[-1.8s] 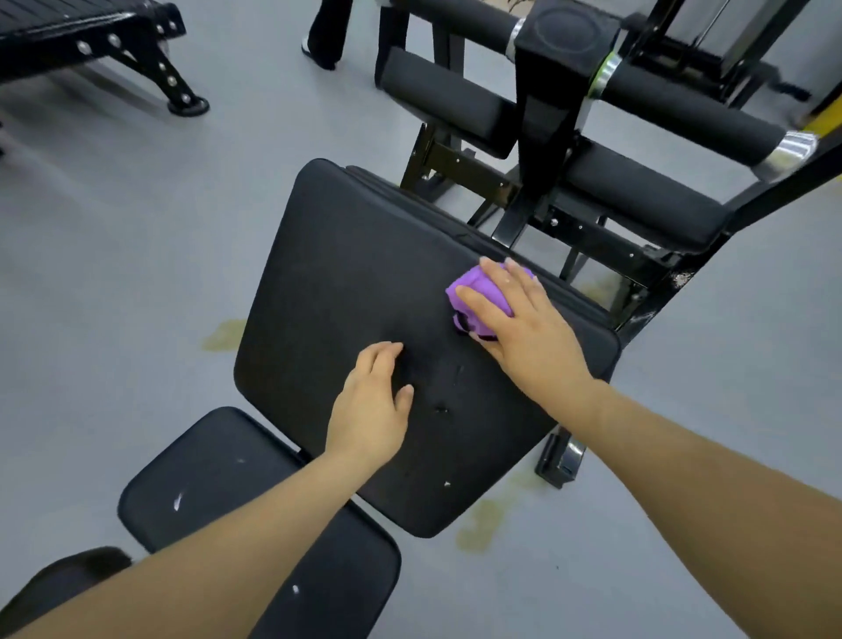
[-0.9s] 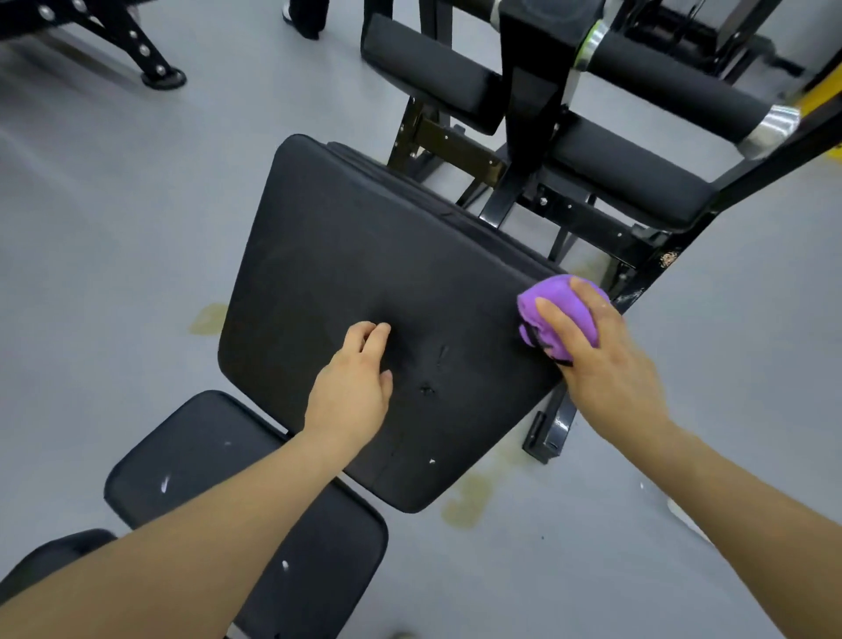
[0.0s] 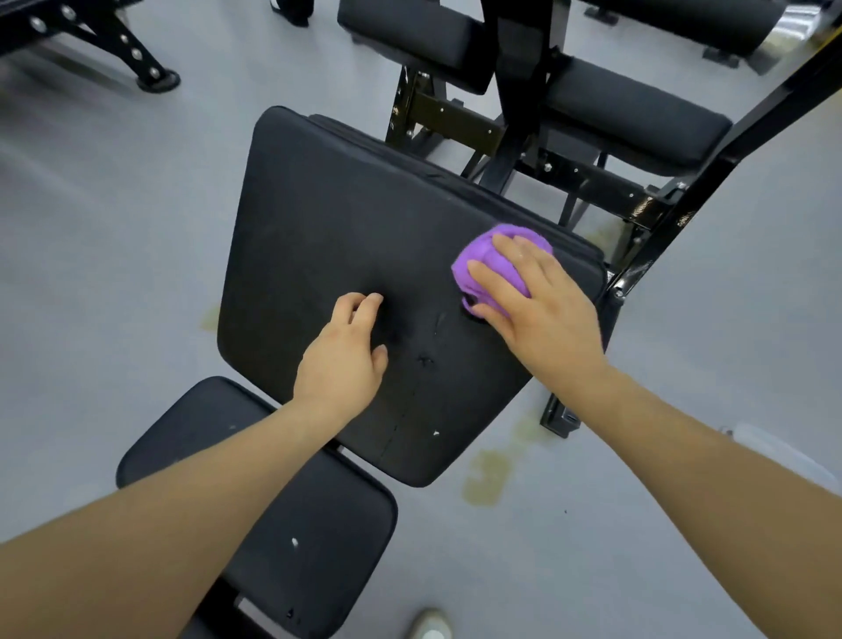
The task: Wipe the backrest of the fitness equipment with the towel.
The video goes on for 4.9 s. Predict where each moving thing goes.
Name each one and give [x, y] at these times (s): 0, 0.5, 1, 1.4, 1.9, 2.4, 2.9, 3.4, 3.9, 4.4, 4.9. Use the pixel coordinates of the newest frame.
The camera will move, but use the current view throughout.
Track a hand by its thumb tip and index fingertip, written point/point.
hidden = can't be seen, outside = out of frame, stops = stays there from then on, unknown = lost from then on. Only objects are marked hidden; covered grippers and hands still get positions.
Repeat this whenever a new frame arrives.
purple towel: [500, 269] [492, 251] [433, 239] [408, 234] [437, 276] [446, 320] [440, 345] [433, 367] [422, 384] [363, 378] [302, 370]
left hand: [381, 341]/[374, 291] [380, 348]/[374, 292] [365, 365]/[357, 307] [348, 386]/[345, 331] [338, 393]/[344, 334] [341, 396]/[344, 334] [334, 423]/[336, 356] [323, 435]/[326, 372] [320, 438]/[327, 372] [287, 464]/[279, 410] [290, 470]/[264, 420]
right hand: [479, 294]/[482, 262] [477, 287]/[477, 244] [436, 283]/[420, 240] [394, 271]/[381, 223] [425, 314]/[412, 270] [441, 354]/[424, 314] [450, 381]/[417, 341] [459, 402]/[415, 367] [451, 412]/[402, 382] [394, 406]/[347, 382] [325, 396]/[297, 377]

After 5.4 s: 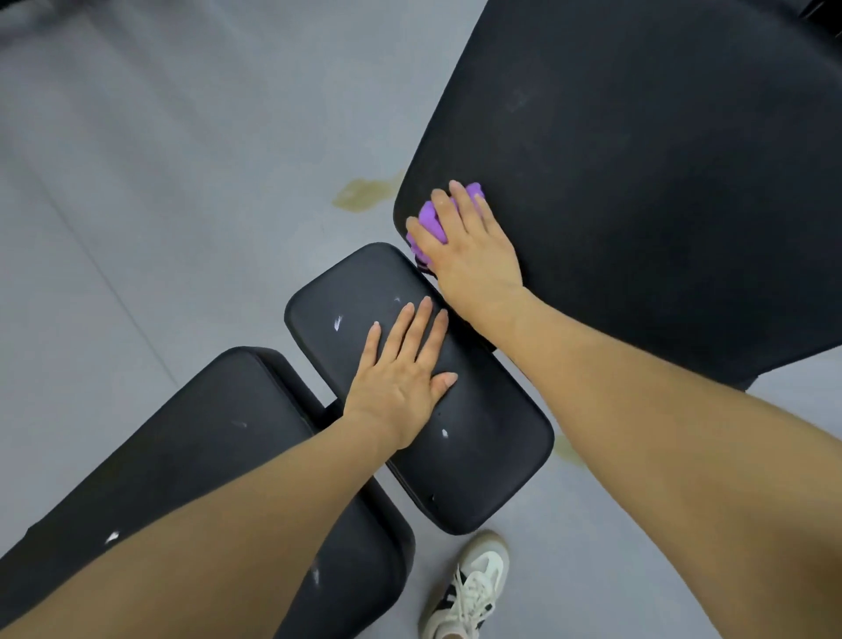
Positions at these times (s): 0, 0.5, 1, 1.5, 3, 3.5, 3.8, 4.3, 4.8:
purple towel: [442, 223] [561, 348] [677, 342] [739, 329] [594, 373] [547, 357] [551, 351] [531, 339] [516, 317]
left hand: [453, 363]/[440, 302] [482, 383]/[464, 318] [519, 433]/[482, 348] [518, 429]/[484, 352] [518, 429]/[480, 349] [518, 432]/[481, 350] [516, 429]/[478, 348] [445, 361]/[405, 291] [393, 337]/[334, 268]
right hand: [443, 252]/[421, 208] [586, 401]/[549, 366] [639, 370]/[652, 320] [688, 361]/[709, 309] [608, 411]/[578, 355] [559, 389]/[535, 356] [549, 376]/[533, 345] [526, 356]/[518, 334] [529, 343]/[502, 305]

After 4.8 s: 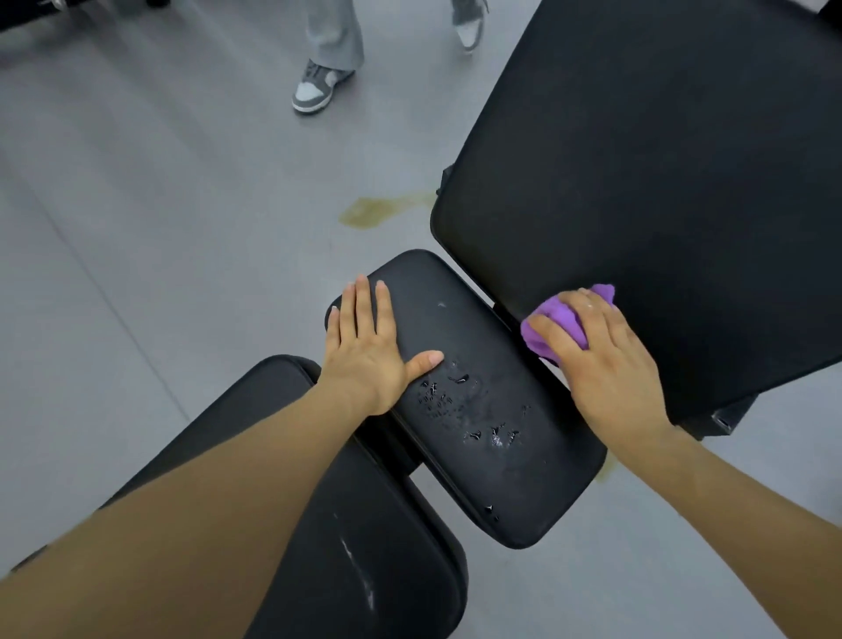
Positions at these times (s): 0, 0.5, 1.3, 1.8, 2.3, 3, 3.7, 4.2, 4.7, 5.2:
purple towel: [564, 323] [490, 260] [478, 306] [470, 323] [480, 320] [471, 293] [419, 251] [400, 252] [417, 281] [438, 371]
left hand: [439, 345]/[377, 276] [440, 346]/[378, 276] [441, 345]/[377, 277] [440, 346]/[375, 275] [441, 345]/[376, 275] [441, 346]/[377, 277] [455, 365]/[390, 313] [454, 366]/[389, 315] [453, 367]/[386, 317] [366, 412]/[293, 366]
right hand: [576, 348]/[551, 310] [506, 284]/[480, 264] [467, 327]/[455, 290] [460, 345]/[455, 315] [463, 333]/[461, 311] [480, 329]/[474, 293] [420, 280]/[416, 252] [400, 271]/[391, 246] [405, 296]/[405, 272] [432, 392]/[420, 366]

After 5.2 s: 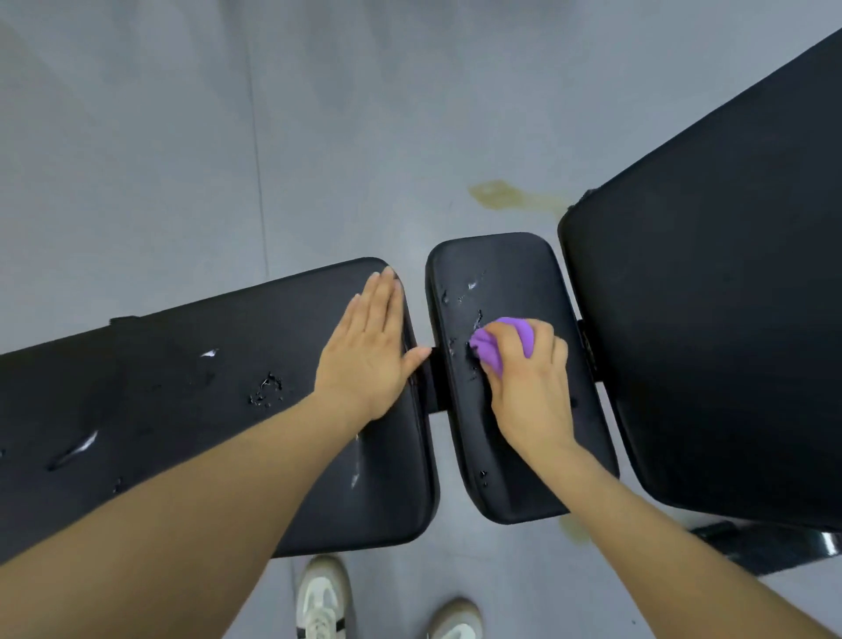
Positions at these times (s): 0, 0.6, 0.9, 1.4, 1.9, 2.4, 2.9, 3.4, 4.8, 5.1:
purple towel: [503, 343] [477, 306] [495, 234] [461, 225] [437, 226] [474, 244] [520, 250] [541, 343] [591, 424] [577, 456]
left hand: [430, 338]/[394, 271] [416, 341]/[377, 278] [418, 342]/[378, 279] [418, 344]/[380, 280] [417, 343]/[380, 279] [416, 343]/[378, 279] [415, 341]/[378, 279] [431, 380]/[394, 324] stops
right hand: [488, 357]/[490, 330] [465, 320]/[459, 290] [484, 245]/[486, 221] [452, 240]/[451, 218] [430, 238]/[425, 214] [460, 254]/[465, 221] [503, 265]/[513, 230] [525, 354]/[528, 320] [570, 430]/[587, 411] [559, 452]/[588, 430]

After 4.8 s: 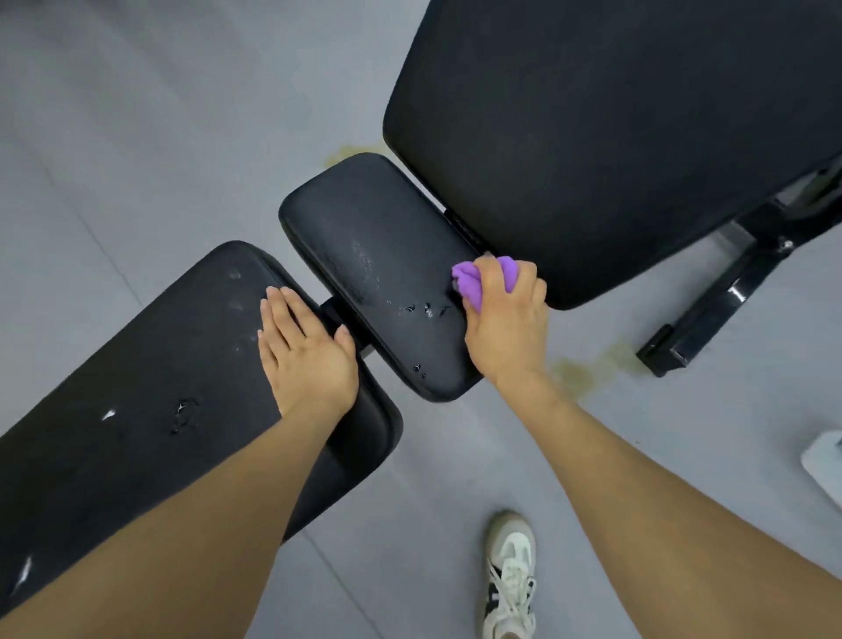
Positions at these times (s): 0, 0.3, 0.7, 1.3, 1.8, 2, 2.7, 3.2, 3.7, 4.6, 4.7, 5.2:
purple towel: [484, 279] [485, 310] [466, 355] [450, 295] [425, 329] [387, 235] [358, 255] [314, 180] [329, 291] [484, 340] [444, 349] [456, 302]
left hand: [335, 325]/[278, 289] [333, 324]/[276, 290] [336, 324]/[279, 290] [334, 325]/[278, 290] [336, 324]/[276, 292] [336, 324]/[278, 291] [337, 322]/[276, 289] [335, 323]/[276, 293] [328, 324]/[278, 290] [378, 379]/[321, 334] stops
right hand: [471, 294]/[477, 271] [469, 315]/[482, 284] [446, 364]/[457, 334] [434, 302]/[449, 270] [417, 350]/[412, 319] [379, 251]/[377, 221] [360, 278]/[342, 251] [311, 201]/[300, 174] [333, 307]/[310, 296] [484, 373]/[464, 327] [439, 373]/[427, 330] [453, 316]/[443, 288]

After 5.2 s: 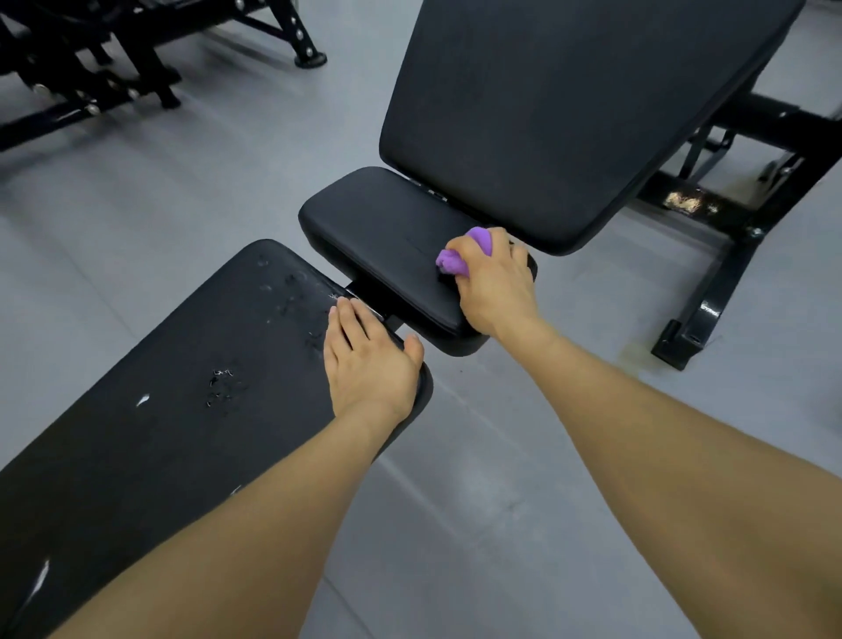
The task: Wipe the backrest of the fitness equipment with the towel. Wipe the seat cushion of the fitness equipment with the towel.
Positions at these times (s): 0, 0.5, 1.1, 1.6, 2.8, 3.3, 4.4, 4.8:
purple towel: [464, 252] [467, 239] [439, 218] [438, 320] [229, 392] [199, 435] [204, 424] [240, 395]
left hand: [404, 327]/[348, 293] [405, 326]/[348, 292] [411, 328]/[352, 292] [417, 333]/[353, 296] [140, 364]/[167, 352] [137, 435]/[151, 402] [172, 393]/[246, 384] [215, 361]/[182, 342]
right hand: [464, 263]/[451, 244] [461, 253]/[452, 233] [428, 228]/[442, 205] [432, 327]/[415, 308] [202, 352]/[223, 333] [172, 353]/[181, 361] [171, 358]/[208, 388] [252, 346]/[255, 356]

